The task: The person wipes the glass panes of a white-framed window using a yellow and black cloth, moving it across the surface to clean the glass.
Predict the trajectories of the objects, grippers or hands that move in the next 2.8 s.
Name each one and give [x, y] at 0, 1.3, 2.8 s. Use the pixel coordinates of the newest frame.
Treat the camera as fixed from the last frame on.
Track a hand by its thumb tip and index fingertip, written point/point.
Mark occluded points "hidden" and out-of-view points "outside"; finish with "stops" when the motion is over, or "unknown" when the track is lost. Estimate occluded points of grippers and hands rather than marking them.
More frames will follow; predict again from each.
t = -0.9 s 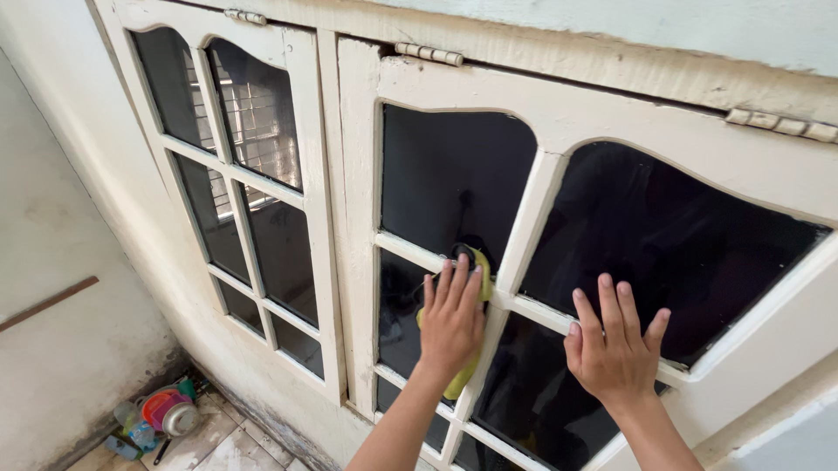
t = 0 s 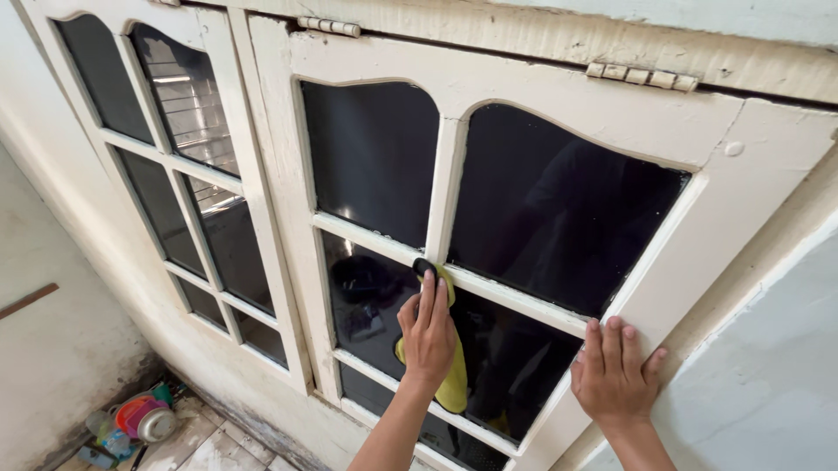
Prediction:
yellow and black cloth: [443, 343] [506, 376] [528, 402]
left hand: [441, 310]/[441, 281] [525, 343]/[536, 320] [559, 369]/[555, 335]
right hand: [585, 349]/[597, 317] [592, 355]/[602, 322] [580, 361]/[583, 334]

